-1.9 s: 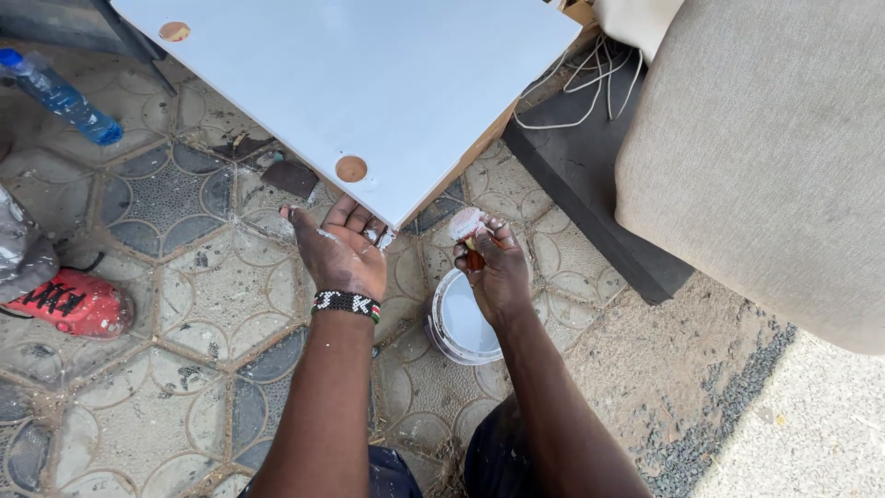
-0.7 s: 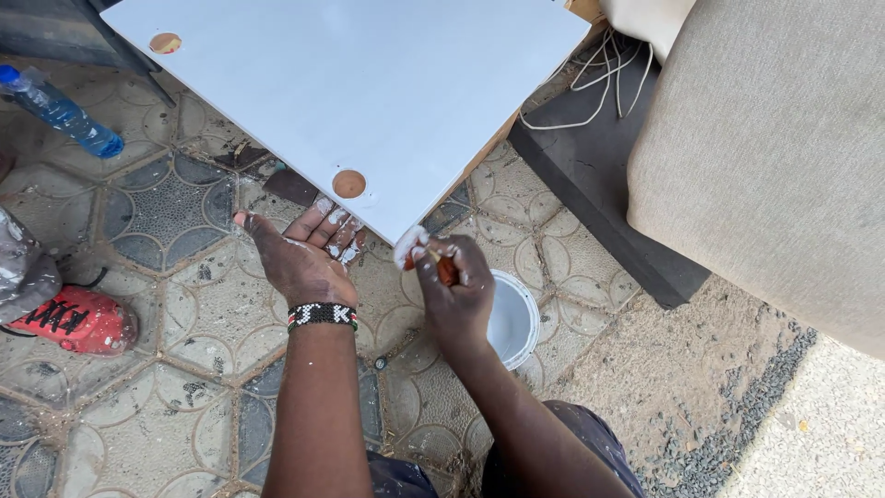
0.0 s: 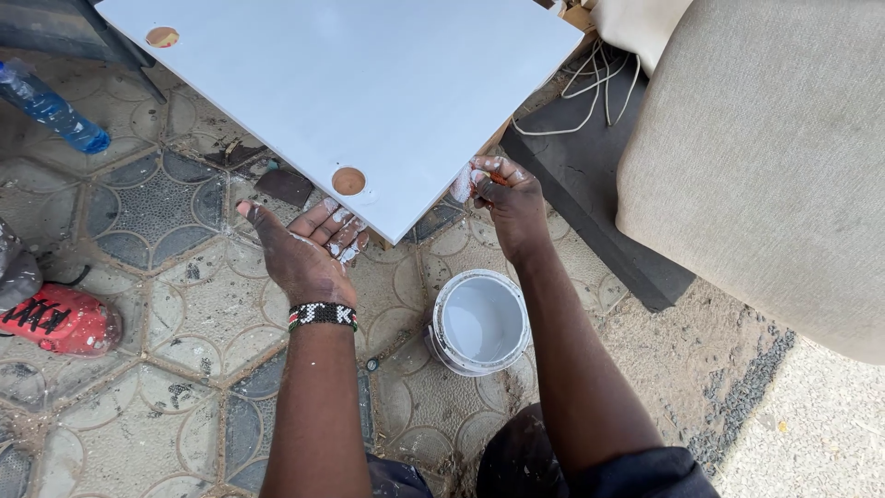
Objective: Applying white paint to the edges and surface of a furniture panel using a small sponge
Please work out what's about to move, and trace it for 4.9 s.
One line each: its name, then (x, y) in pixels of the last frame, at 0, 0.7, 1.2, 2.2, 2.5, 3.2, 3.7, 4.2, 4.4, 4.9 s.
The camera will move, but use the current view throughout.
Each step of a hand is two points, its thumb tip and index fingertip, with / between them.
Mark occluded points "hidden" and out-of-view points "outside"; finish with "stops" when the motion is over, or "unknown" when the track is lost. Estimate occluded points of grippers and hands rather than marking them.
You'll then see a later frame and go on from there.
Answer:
small round sponge applicator with orange handle: (478, 181) (456, 210) (485, 178) (381, 292) (434, 233) (477, 213) (388, 294) (425, 254) (464, 322) (581, 210)
left hand: (248, 204)/(328, 198) (227, 182)/(329, 189) (228, 191)/(328, 196) (244, 197)/(334, 201) (232, 190)/(330, 200) (241, 194)/(335, 201) (227, 218)/(293, 200) (252, 272)/(310, 258) (323, 351)/(365, 341) (477, 280)/(495, 282)
right hand: (474, 174)/(472, 163) (457, 211)/(460, 205) (483, 176)/(487, 169) (385, 281)/(384, 278) (439, 227)/(441, 225) (487, 211)/(487, 202) (398, 279)/(401, 282) (426, 242)/(430, 245) (473, 310)/(475, 303) (602, 207)/(585, 207)

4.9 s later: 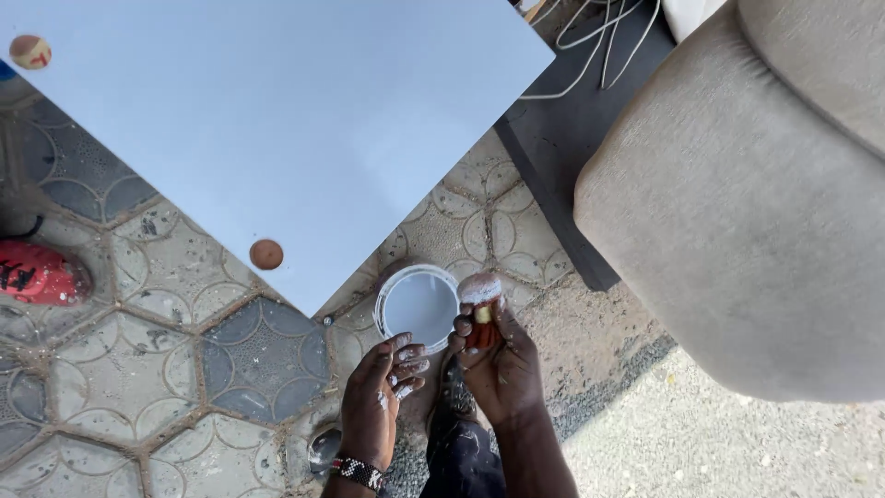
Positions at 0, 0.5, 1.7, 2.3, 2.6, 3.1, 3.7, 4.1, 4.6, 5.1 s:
small round sponge applicator with orange handle: (481, 306) (549, 210) (495, 181) (549, 108) (566, 112) (579, 100) (508, 156) (517, 147) (515, 153) (567, 94)
left hand: (385, 349)/(408, 335) (453, 173)/(469, 146) (408, 206)/(417, 200) (447, 146)/(459, 128) (442, 133)/(462, 120) (449, 135)/(464, 122) (434, 154)/(444, 148) (429, 156)/(432, 154) (463, 158)/(475, 143) (453, 144)/(468, 130)
right hand: (499, 306)/(485, 303) (560, 206)/(558, 196) (495, 182)/(503, 182) (550, 106)/(550, 108) (564, 110)/(574, 107) (579, 98)/(586, 96) (507, 156)/(507, 150) (517, 146)/(521, 148) (513, 151)/(515, 149) (566, 93)/(576, 98)

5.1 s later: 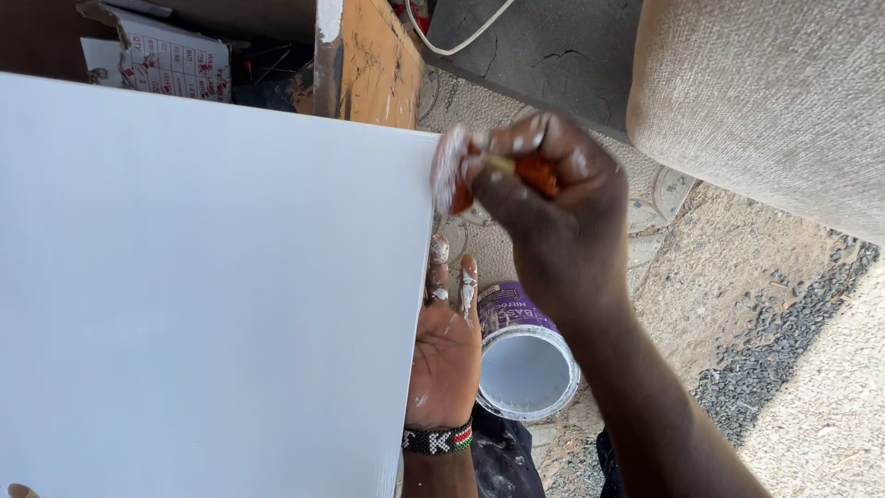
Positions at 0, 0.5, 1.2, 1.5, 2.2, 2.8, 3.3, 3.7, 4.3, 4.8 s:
small round sponge applicator with orange handle: (473, 170) (482, 260) (441, 355) (446, 341) (463, 356) outside outside outside outside (519, 362)
white furniture panel with two hinge holes: (194, 304) (194, 304) (194, 304) (194, 304) (194, 304) (194, 304) (204, 309) (163, 342) (242, 324) (289, 381)
left hand: (382, 314)/(393, 259) (388, 319)/(403, 266) (399, 309)/(420, 283) (418, 317)/(441, 312) (417, 394)/(451, 364) outside/(432, 485) outside/(199, 476) outside outside (405, 467)/(402, 424)
right hand: (471, 167)/(494, 168) (480, 255)/(491, 245) (441, 353)/(433, 343) (432, 352)/(462, 342) (459, 356)/(476, 348) outside outside outside outside (530, 357)/(511, 342)

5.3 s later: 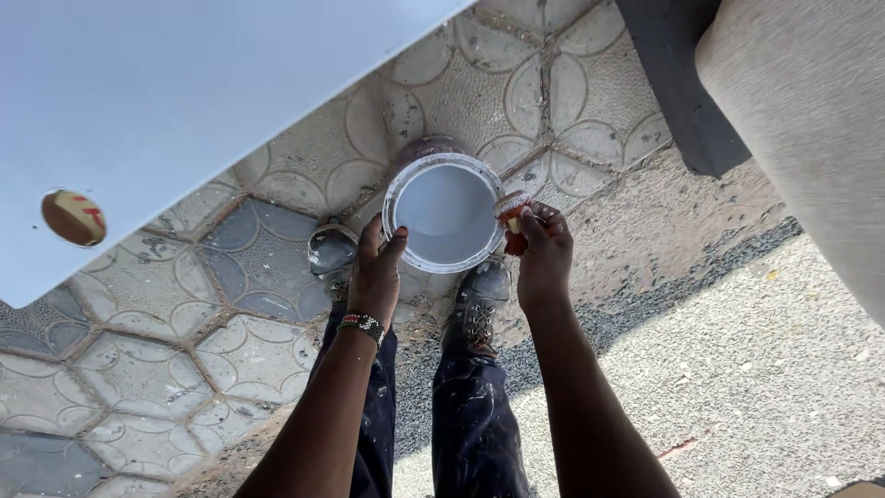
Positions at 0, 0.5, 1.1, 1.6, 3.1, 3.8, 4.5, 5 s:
small round sponge applicator with orange handle: (513, 223) (583, 248) (516, 195) (505, 203) (494, 237) (538, 257) (546, 95) outside
left hand: (404, 226)/(384, 213) (489, 304)/(459, 261) (468, 282)/(465, 253) (451, 276)/(453, 252) (415, 270)/(427, 253) (425, 319)/(433, 303) unknown
right hand: (526, 213)/(529, 213) (590, 249)/(590, 247) (513, 201)/(504, 201) (503, 213)/(502, 216) (494, 237)/(485, 243) (551, 269)/(553, 248) (541, 96)/(561, 82) outside

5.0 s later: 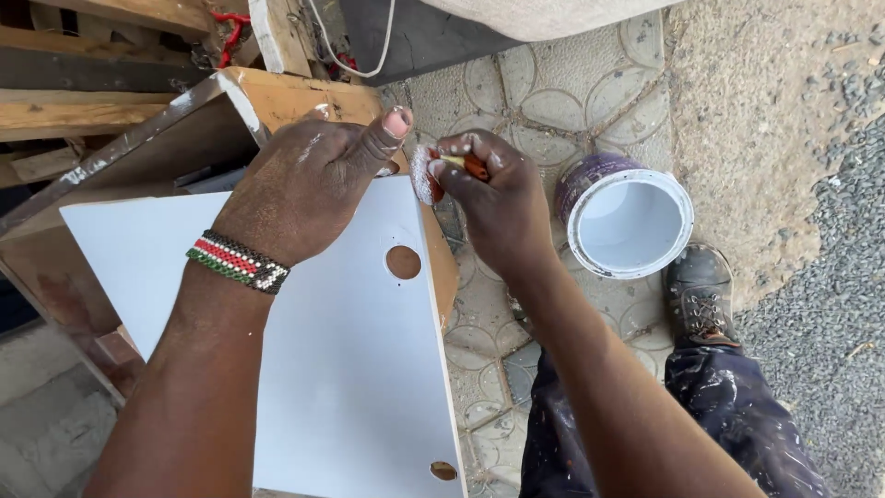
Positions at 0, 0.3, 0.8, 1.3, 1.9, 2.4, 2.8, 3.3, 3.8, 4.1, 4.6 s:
small round sponge applicator with orange handle: (441, 170) (460, 306) (477, 405) (479, 429) (488, 497) (488, 495) (480, 410) (473, 404) (473, 423) outside (455, 356)
left hand: (394, 138)/(354, 175) (381, 153)/(419, 116) (349, 225)/(384, 184) (352, 389)/(391, 355) outside/(419, 496) outside outside outside/(432, 495) outside/(430, 496) outside/(426, 494) outside/(425, 486)
right hand: (435, 169)/(433, 169) (453, 301)/(458, 325) (475, 401)/(474, 406) (474, 427)/(478, 448) outside outside (484, 410)/(485, 427) (475, 400)/(475, 420) (473, 422)/(471, 413) outside (457, 358)/(460, 364)

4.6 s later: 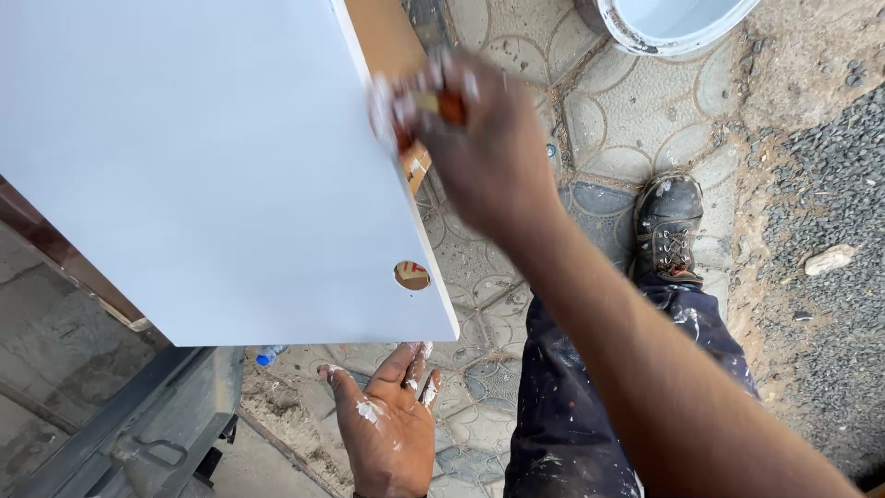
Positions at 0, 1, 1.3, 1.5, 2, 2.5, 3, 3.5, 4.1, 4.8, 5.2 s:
small round sponge applicator with orange handle: (411, 111) (484, 397) (468, 413) (495, 396) (544, 292) (522, 305) (586, 189) (613, 114) (599, 103) (461, 26) (449, 79)
white furniture panel with two hinge holes: (207, 159) (207, 159) (262, 190) (279, 171) (287, 129) (281, 133) (267, 160) (268, 174) (204, 149) stops
left hand: (324, 375)/(413, 339) (327, 377)/(368, 349) (322, 365)/(351, 350) (332, 360)/(373, 342) (332, 329)/(340, 314) (335, 314)/(341, 312) (406, 302)/(413, 294) (505, 286)/(494, 284) (515, 231)/(516, 185) outside outside
right hand: (416, 116)/(418, 120) (479, 391)/(486, 385) (473, 400)/(474, 386) (509, 383)/(506, 368) (578, 275)/(549, 258) (549, 303)/(519, 274) (625, 175)/(588, 135) (662, 97)/(646, 46) (617, 77)/(624, 85) (451, 3)/outside (435, 74)/(432, 71)

